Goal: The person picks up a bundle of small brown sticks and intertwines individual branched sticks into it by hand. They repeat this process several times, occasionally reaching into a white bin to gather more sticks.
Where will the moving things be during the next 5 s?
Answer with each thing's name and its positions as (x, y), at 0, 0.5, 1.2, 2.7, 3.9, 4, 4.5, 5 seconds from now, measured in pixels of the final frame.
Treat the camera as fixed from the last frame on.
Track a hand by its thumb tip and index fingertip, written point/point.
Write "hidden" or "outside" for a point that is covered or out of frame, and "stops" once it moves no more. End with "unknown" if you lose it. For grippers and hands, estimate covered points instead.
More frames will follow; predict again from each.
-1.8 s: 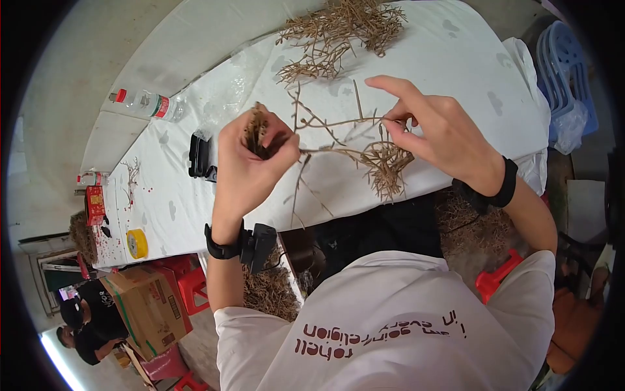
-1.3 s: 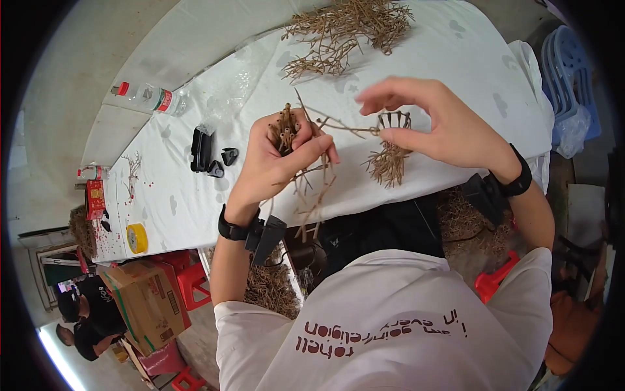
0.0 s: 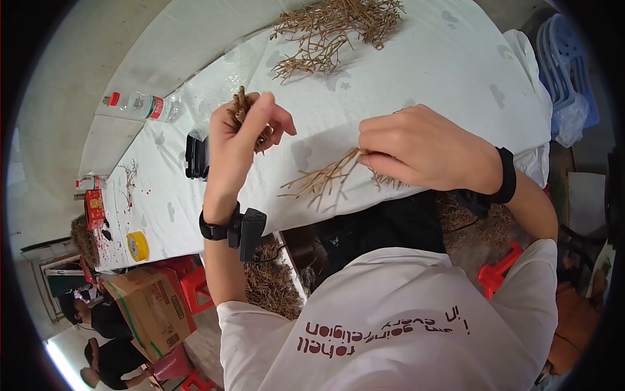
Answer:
bundle of small brown sticks: (243, 113) (320, 143) (336, 165) (308, 155) (313, 98) (320, 103) (336, 118) (341, 125)
branched brown stick: (352, 164) (379, 163) (400, 173) (497, 169) (387, 119) (381, 123) (399, 132) (417, 155)
left hand: (284, 109)/(279, 123) (363, 169)/(320, 157) (351, 173)/(350, 177) (374, 142)/(318, 179) (357, 96)/(354, 104) (356, 99)/(353, 106) (366, 128)/(355, 123) (363, 140)/(362, 135)
right hand: (373, 160)/(388, 154) (368, 158)/(383, 155) (380, 178)/(390, 174) unknown

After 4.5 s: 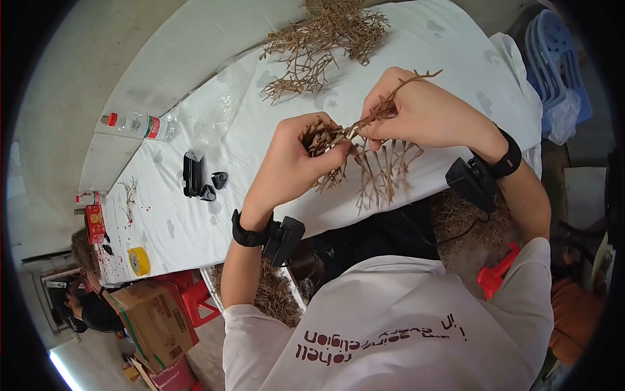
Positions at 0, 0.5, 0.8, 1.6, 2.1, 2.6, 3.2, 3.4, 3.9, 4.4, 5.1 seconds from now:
bundle of small brown sticks: (320, 141) (326, 147) (330, 156) (327, 156) (342, 176) (286, 182) (340, 155) (335, 154) (325, 153) (315, 163) (335, 170)
branched brown stick: (381, 152) (398, 172) (404, 184) (387, 184) (413, 191) (405, 140) (400, 152) (399, 155) (414, 179) (432, 182) (416, 179)
left hand: (349, 149)/(338, 145) (346, 161)/(346, 155) (349, 164)/(352, 161) (349, 161)/(347, 167) (350, 181)/(350, 181) (307, 189)/(292, 198) (380, 167)/(359, 168) (365, 164)/(356, 167) (358, 163)/(354, 169) (348, 170)/(336, 178) (336, 173)/(339, 154)
right hand: (367, 131)/(370, 120) (364, 159)/(383, 147) (375, 174)/(386, 156) (376, 164)/(376, 162) (386, 180)/(382, 180) (401, 114)/(400, 124) (384, 114)/(378, 122) (382, 135)/(384, 138) (392, 165)/(386, 159) (391, 158)/(385, 160) (384, 155)/(381, 146)

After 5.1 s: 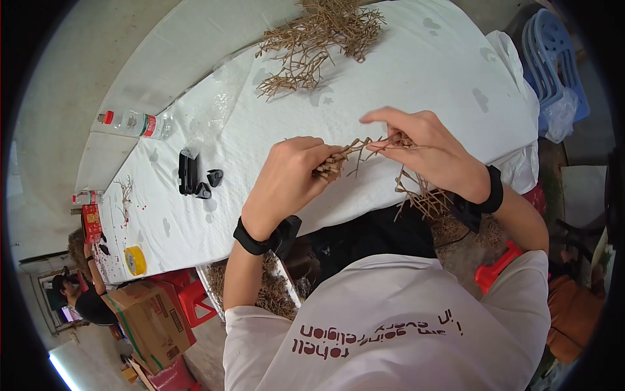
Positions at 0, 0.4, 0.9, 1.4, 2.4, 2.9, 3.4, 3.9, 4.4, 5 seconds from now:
bundle of small brown sticks: (330, 166) (275, 148) (324, 150) (319, 156) (326, 154) (252, 174) (305, 147) (322, 138) (342, 147) (288, 170)
branched brown stick: (412, 174) (412, 168) (408, 170) (399, 174) (406, 182) (457, 121) (405, 145) (392, 146) (400, 153) (435, 129)
left hand: (331, 169)/(334, 150) (324, 161)/(298, 152) (359, 174)/(320, 165) (307, 134)/(326, 160) (347, 161)/(341, 169) (274, 180)/(277, 178) (351, 160)/(318, 161) (374, 161)/(330, 155) (369, 149)/(355, 157) (307, 179)/(300, 176)
right hand: (379, 150)/(377, 141) (384, 153)/(383, 138) (380, 146)/(381, 135) (381, 152)/(375, 137) (377, 164)/(386, 157) (429, 113)/(432, 114) (395, 112)/(402, 117) (378, 146)/(376, 131) (384, 155)/(383, 139) (417, 134)/(419, 131)

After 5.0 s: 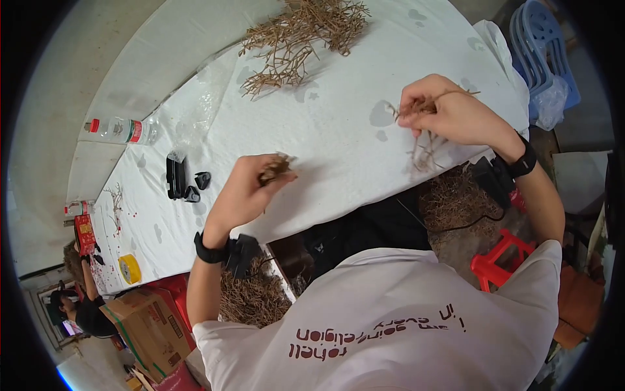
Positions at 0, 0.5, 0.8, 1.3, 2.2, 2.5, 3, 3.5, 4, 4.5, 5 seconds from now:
bundle of small brown sticks: (274, 169) (307, 141) (368, 159) (360, 173) (325, 210) (241, 238) (211, 317) hidden hidden hidden hidden
branched brown stick: (424, 119) (382, 119) (387, 103) (398, 110) hidden hidden hidden hidden hidden hidden hidden
branched brown stick: (276, 71) (276, 71) (276, 71) (276, 71) (276, 71) (276, 71) (276, 71) (276, 71) (276, 71) (276, 71) (274, 36)
left hand: (294, 177)/(288, 174) (359, 171)/(316, 143) (361, 163)/(356, 144) (343, 180)/(346, 167) (348, 210)/(341, 204) (269, 222)/(260, 222) (196, 317)/(197, 312) (235, 324)/(224, 328) (204, 325)/(193, 322) (253, 126)/(241, 104) (255, 61)/(250, 54)
right hand: (406, 126)/(408, 123) (374, 110)/(380, 102) (364, 121)/(373, 131) (373, 119)/(381, 135) (519, 226)/(519, 187) (497, 185)/(494, 178) (448, 167)/(449, 167) (442, 155)/(445, 156) (423, 143)/(425, 136) (318, 32)/(301, 17) (338, 9)/(340, 2)

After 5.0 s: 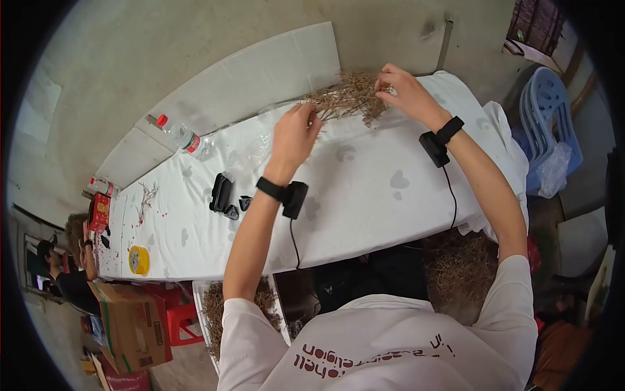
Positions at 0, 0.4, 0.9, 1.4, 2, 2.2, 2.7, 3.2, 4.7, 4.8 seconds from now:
branched brown stick: (332, 104) (283, 109) (319, 104) (359, 198) (367, 201) (368, 201) (367, 211) (373, 216) (409, 216) (401, 215)
small brown twig sprig: hidden hidden (364, 155) (411, 214) (406, 195) (409, 184) (416, 159) stops
left hand: (318, 120)/(315, 113) (269, 96)/(273, 92) (305, 87)/(315, 69) (337, 201)/(356, 168) (354, 218)/(368, 180) (353, 216)/(366, 184) (351, 214)/(361, 199) (347, 216)/(353, 207) (314, 214)/(305, 223) (309, 210)/(298, 217)
right hand: (381, 93)/(383, 87) (388, 75)/(384, 67) (356, 119)/(347, 71) (399, 181)/(390, 147) (386, 196)/(386, 187) (385, 197)/(394, 188) (383, 209)/(397, 197) (397, 214)/(387, 205) (408, 194)/(405, 195) (401, 197)/(390, 189)

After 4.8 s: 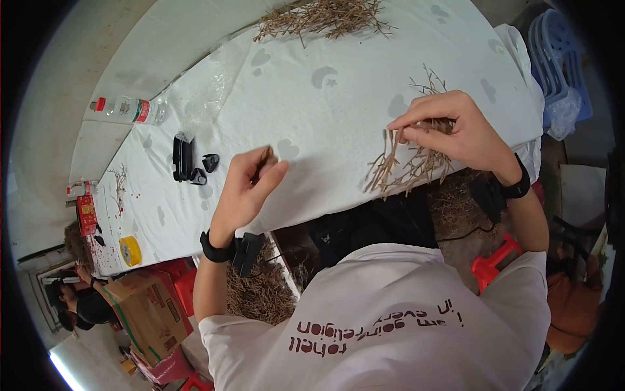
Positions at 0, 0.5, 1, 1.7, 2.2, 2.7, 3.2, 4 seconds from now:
branched brown stick: (408, 159) (412, 173) (408, 182) (415, 195) (427, 134) (387, 140) (398, 165) (399, 156)
bundle of small brown sticks: (266, 161) (353, 139) (357, 151) (359, 182) (278, 174) (335, 128) (340, 133) (313, 138)
left hand: (281, 166)/(269, 176) (388, 161)/(355, 144) (379, 173)/(357, 160) (370, 192)/(344, 196) (300, 179)/(274, 186) (371, 145)/(350, 148) (345, 138)/(335, 132) (346, 140)/(344, 142)
right hand: (411, 142)/(394, 130) (406, 163)/(376, 138) (389, 177)/(394, 169) (395, 192)/(397, 188) (418, 152)/(420, 154) (385, 138)/(381, 135) (407, 166)/(406, 158) (386, 146)/(386, 151)

